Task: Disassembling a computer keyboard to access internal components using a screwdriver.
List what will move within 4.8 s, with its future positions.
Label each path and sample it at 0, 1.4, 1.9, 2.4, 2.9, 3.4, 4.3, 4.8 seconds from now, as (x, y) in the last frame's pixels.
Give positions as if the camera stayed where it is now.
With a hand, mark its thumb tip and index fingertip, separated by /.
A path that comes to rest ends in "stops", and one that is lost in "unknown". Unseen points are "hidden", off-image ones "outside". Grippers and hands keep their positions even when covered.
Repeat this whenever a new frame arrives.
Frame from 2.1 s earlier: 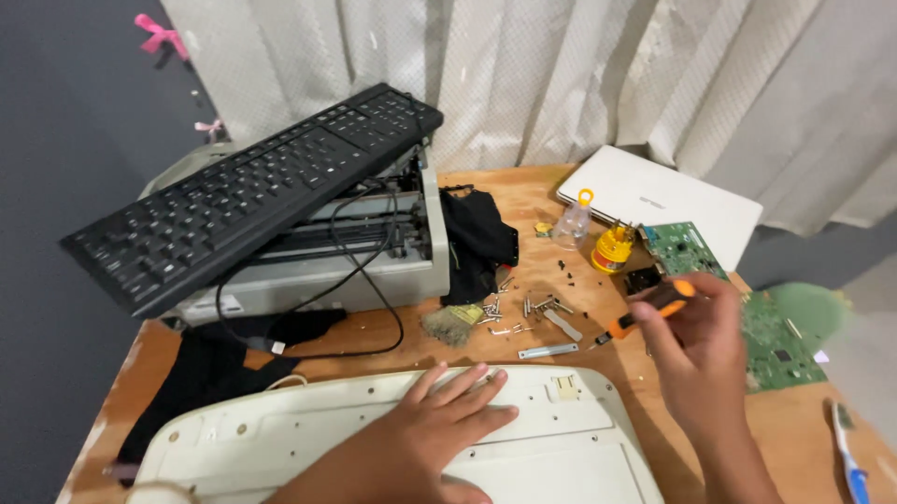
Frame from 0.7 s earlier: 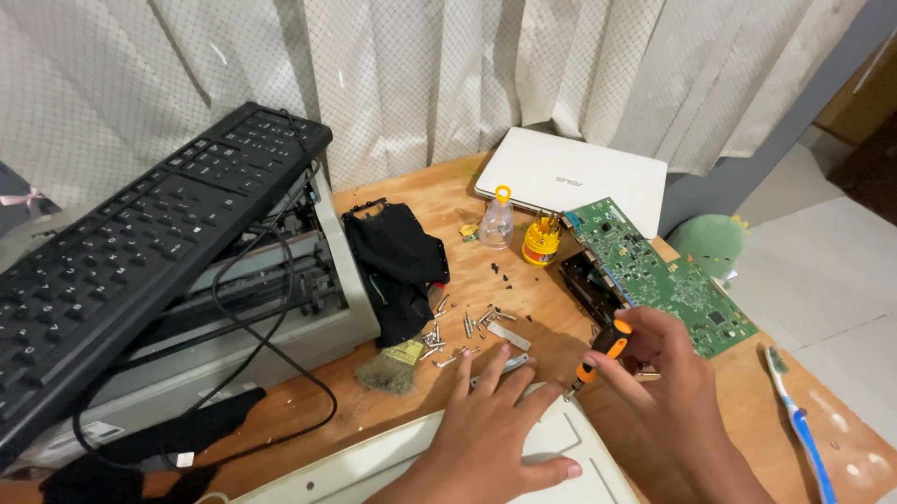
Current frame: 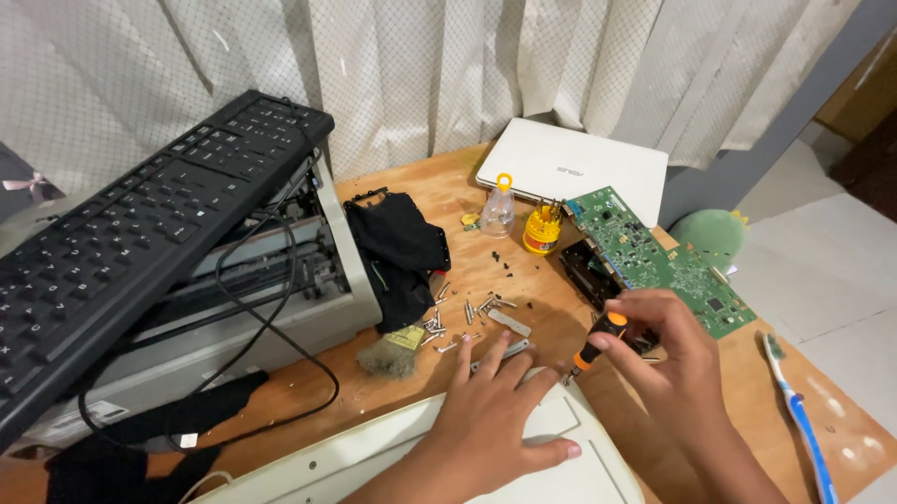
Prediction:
left hand: (578, 448)/(561, 369) (578, 449)/(557, 374) (579, 450)/(557, 375) (576, 371)/(573, 314) (587, 369)/(576, 311) (588, 368)/(578, 287) (598, 372)/(567, 309) (591, 377)/(559, 322)
right hand: (598, 338)/(613, 307) (593, 342)/(606, 316) (573, 356)/(569, 314) (587, 351)/(584, 320) (594, 357)/(583, 319) (597, 347)/(604, 320) (605, 347)/(609, 319) (605, 365)/(590, 330)

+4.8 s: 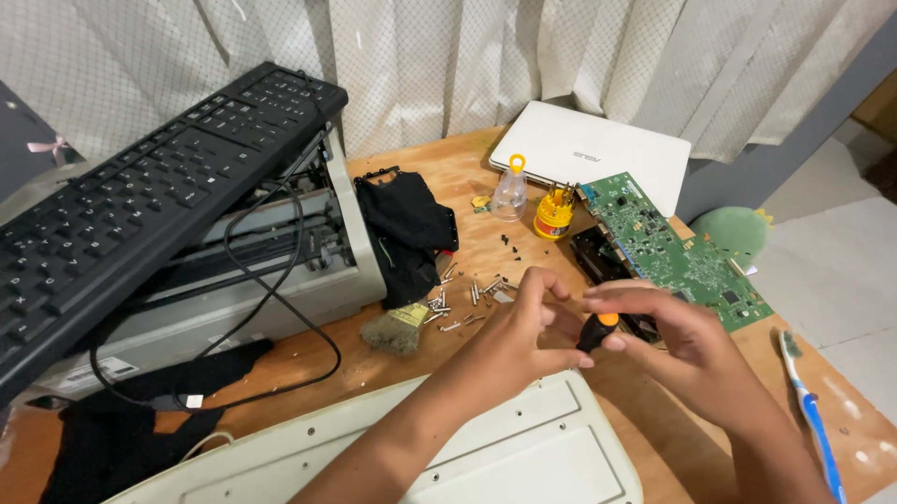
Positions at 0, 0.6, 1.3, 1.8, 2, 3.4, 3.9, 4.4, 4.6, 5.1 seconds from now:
orange and black screwdriver: (596, 332) (602, 320) (591, 328) (596, 318) (598, 320) (602, 328) (596, 328) (594, 314) (625, 298) (639, 283)
left hand: (591, 360)/(562, 304) (592, 352)/(579, 276) (597, 356)/(570, 298) (593, 348)/(556, 294) (590, 353)/(571, 291) (593, 359)/(561, 300) (596, 359)/(569, 295) (581, 346)/(563, 288) (564, 363)/(568, 341) (562, 345)/(564, 350)
right hand: (606, 348)/(593, 312) (611, 333)/(615, 303) (586, 343)/(588, 313) (594, 336)/(583, 292) (596, 333)/(584, 296) (600, 339)/(599, 310) (594, 336)/(592, 310) (584, 335)/(580, 282) (611, 311)/(628, 254) (635, 289)/(660, 233)

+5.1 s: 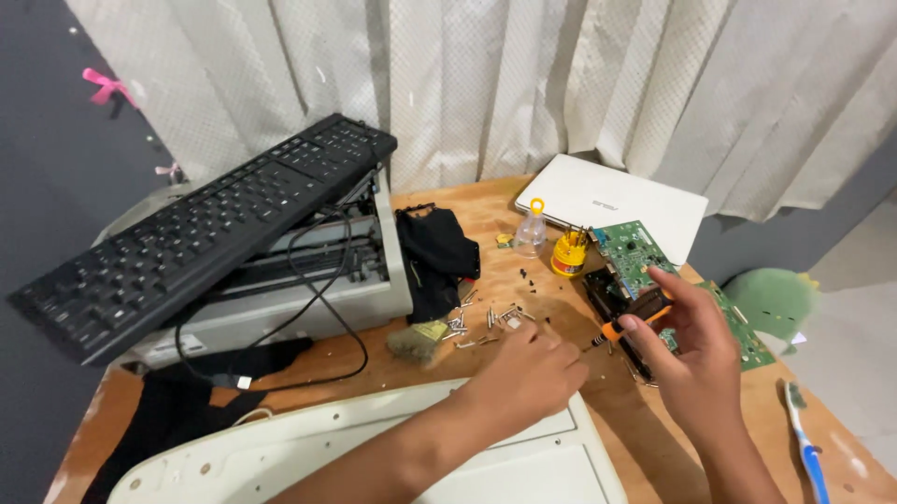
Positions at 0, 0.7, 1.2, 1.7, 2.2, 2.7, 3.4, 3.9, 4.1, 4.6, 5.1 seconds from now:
orange and black screwdriver: (634, 315) (653, 305) (661, 302) (663, 303) (655, 304) (648, 305) (648, 303) (651, 303) (651, 305) (761, 297) (705, 481)
white Logitech keyboard: (371, 461) (371, 461) (371, 461) (371, 461) (371, 461) (362, 477) stops
left hand: (566, 371)/(568, 376) (551, 377)/(583, 364) (510, 319)/(527, 325) (510, 457)/(497, 388) (506, 470)/(496, 366) (505, 464)/(500, 370) (504, 459)/(508, 361) (504, 456)/(506, 364) (540, 448)/(539, 368) (593, 483)/(600, 402) (593, 484)/(597, 406)
right hand: (629, 320)/(653, 272) (646, 314)/(677, 265) (655, 309)/(689, 264) (656, 309)/(691, 266) (644, 309)/(677, 267) (638, 308)/(668, 266) (640, 306)/(668, 265) (642, 306)/(671, 265) (642, 307)/(671, 266) (765, 300)/(820, 277) (700, 477)/(759, 454)

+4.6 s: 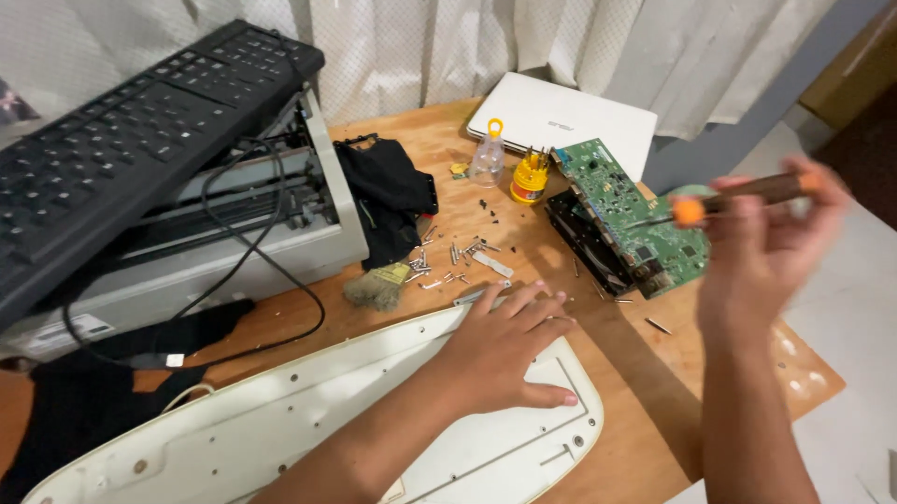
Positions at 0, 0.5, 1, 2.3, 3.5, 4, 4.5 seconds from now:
orange and black screwdriver: (734, 199) (676, 381) (662, 375) (625, 391) (652, 410) (650, 412) (639, 402)
left hand: (574, 400)/(572, 323) (572, 401)/(570, 327) (574, 400)/(570, 323) (572, 399)/(569, 322) (624, 435)/(631, 396) (620, 438)/(626, 386) (618, 435)/(639, 366)
right hand: (738, 201)/(794, 171) (670, 378)/(724, 350) (658, 378)/(706, 347) (630, 413)/(638, 362) (667, 425)/(688, 390) (682, 439)/(672, 393) (654, 421)/(655, 385)

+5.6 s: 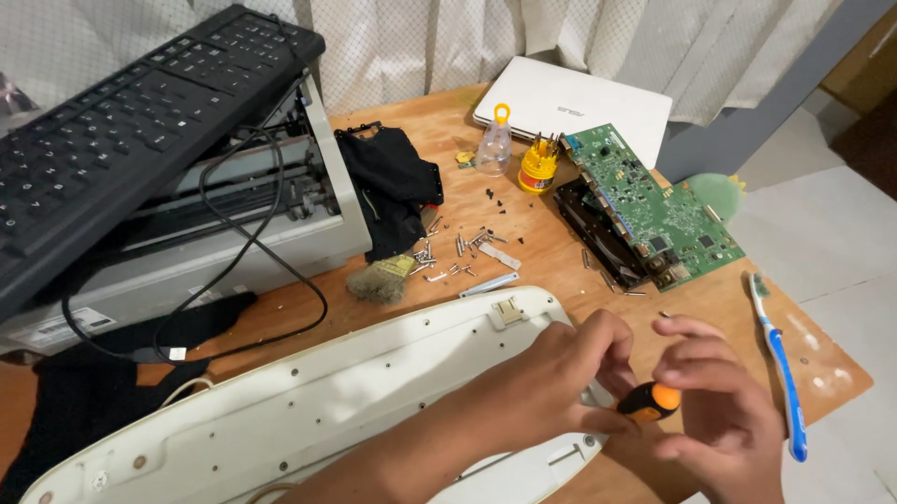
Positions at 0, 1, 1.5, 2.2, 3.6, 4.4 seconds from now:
orange and black screwdriver: (646, 403) (662, 400) (662, 405) (658, 399) (659, 398) (661, 388)
left hand: (633, 435)/(617, 366) (646, 429)/(657, 344) (652, 433)/(626, 355) (655, 438)/(627, 360) (659, 430)/(621, 357) (644, 426)/(632, 356)
right hand: (656, 432)/(671, 383) (691, 418)/(684, 382) (670, 428)/(689, 391) (664, 420)/(668, 376) (666, 434)/(655, 375) (682, 410)/(678, 364)

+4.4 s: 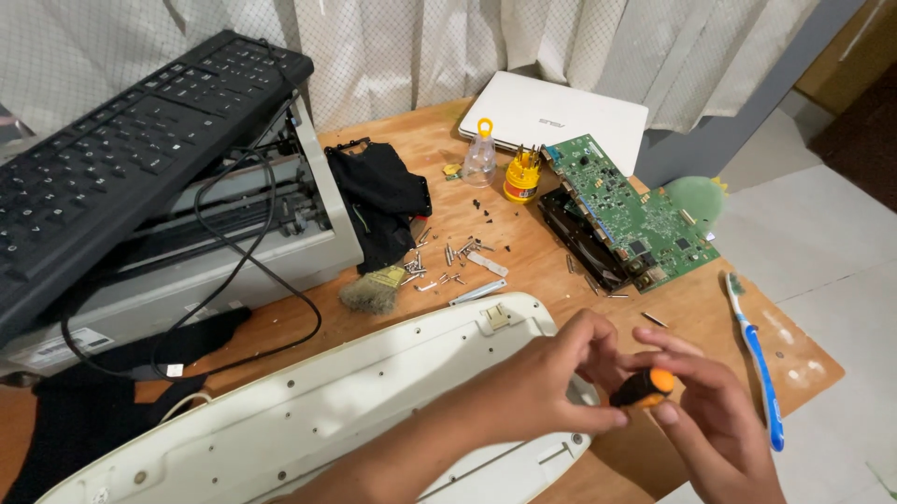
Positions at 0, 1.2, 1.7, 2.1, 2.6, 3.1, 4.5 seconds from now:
orange and black screwdriver: (641, 389) hidden hidden hidden (504, 358) (321, 322) (332, 321)
left hand: (625, 426)/(611, 359) (457, 271)/(444, 259) (345, 353)/(334, 324) (248, 440)/(248, 392) (245, 463)/(234, 390) (251, 469)/(239, 394) (253, 463)/(241, 396)

